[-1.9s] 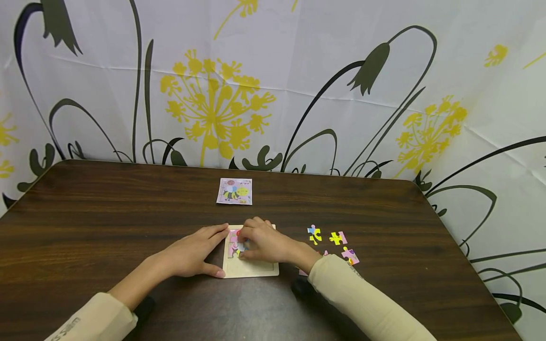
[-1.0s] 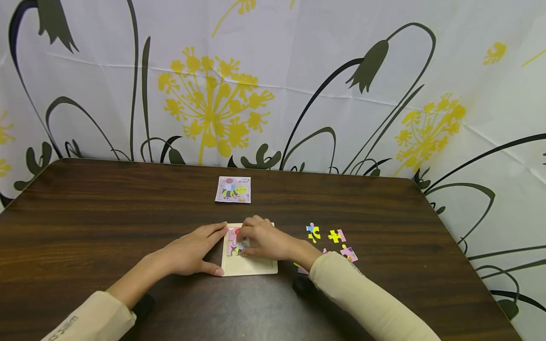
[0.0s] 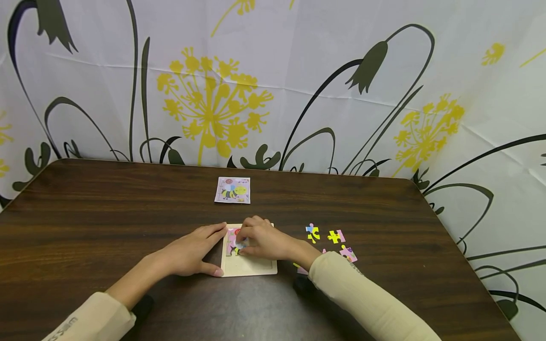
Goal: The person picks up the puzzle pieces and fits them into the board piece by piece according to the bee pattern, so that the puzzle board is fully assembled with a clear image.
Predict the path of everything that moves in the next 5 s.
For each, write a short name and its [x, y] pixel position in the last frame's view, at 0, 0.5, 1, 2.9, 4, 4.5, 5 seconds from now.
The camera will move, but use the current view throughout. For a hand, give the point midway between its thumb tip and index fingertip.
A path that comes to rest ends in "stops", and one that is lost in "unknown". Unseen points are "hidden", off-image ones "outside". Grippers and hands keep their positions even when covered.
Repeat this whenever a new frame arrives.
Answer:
right hand: [229, 248] [229, 248] [230, 249] [301, 228] [305, 234] stops

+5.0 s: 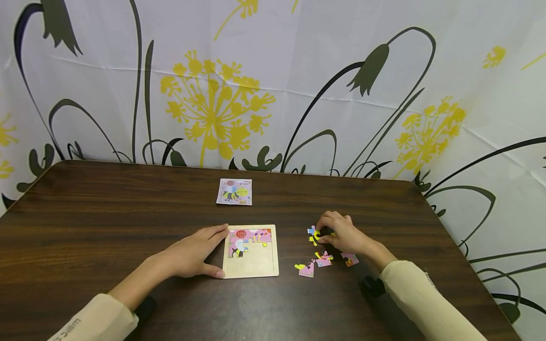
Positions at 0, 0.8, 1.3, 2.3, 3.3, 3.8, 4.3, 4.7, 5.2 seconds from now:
blue, yellow and black striped puzzle piece: [314, 235] [315, 234] [315, 234] [289, 232] [252, 248] stops
right hand: [305, 236] [307, 235] [308, 235] [283, 233] [247, 249] [245, 250] stops

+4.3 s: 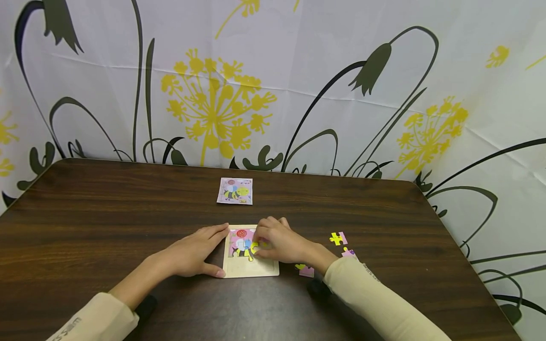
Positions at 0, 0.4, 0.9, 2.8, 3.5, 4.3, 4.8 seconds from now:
right hand: [245, 250] [243, 249] [243, 248] [243, 248] [243, 249] [260, 239] [295, 232]

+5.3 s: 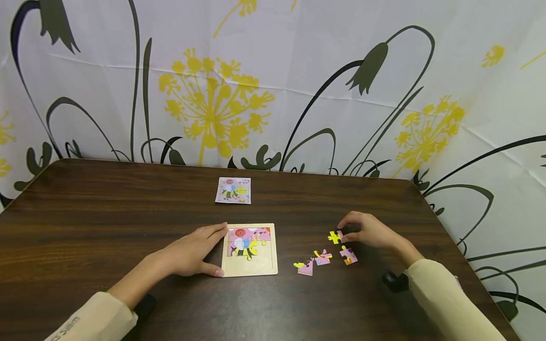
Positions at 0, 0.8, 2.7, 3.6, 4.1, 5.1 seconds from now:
yellow and pink bee face puzzle piece: [336, 237] [336, 237] [309, 228] [264, 247] stops
right hand: [328, 233] [328, 236] [303, 229] [259, 246] [257, 248] [254, 249]

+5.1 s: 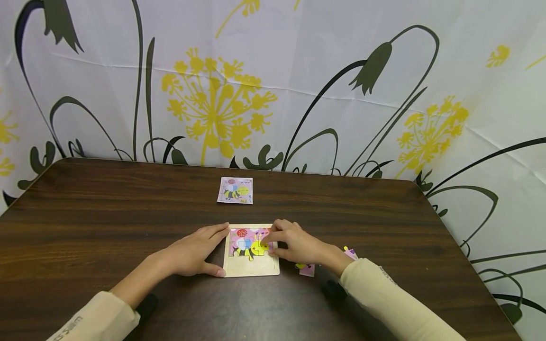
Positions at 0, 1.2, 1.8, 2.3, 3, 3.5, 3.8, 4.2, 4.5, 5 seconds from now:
right hand: [255, 249] [269, 246] [280, 245] [292, 246] [298, 258] [296, 263] stops

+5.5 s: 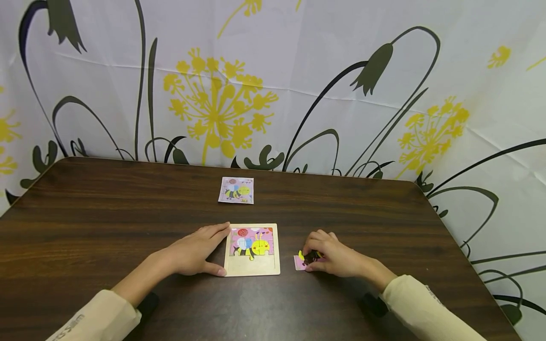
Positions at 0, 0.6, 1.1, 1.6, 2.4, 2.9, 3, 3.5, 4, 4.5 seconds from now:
pink corner puzzle piece with yellow patch: [301, 262] [294, 255] [275, 255] [252, 259] [237, 261] stops
right hand: [294, 262] [287, 255] [269, 254] [246, 257] [231, 260] stops

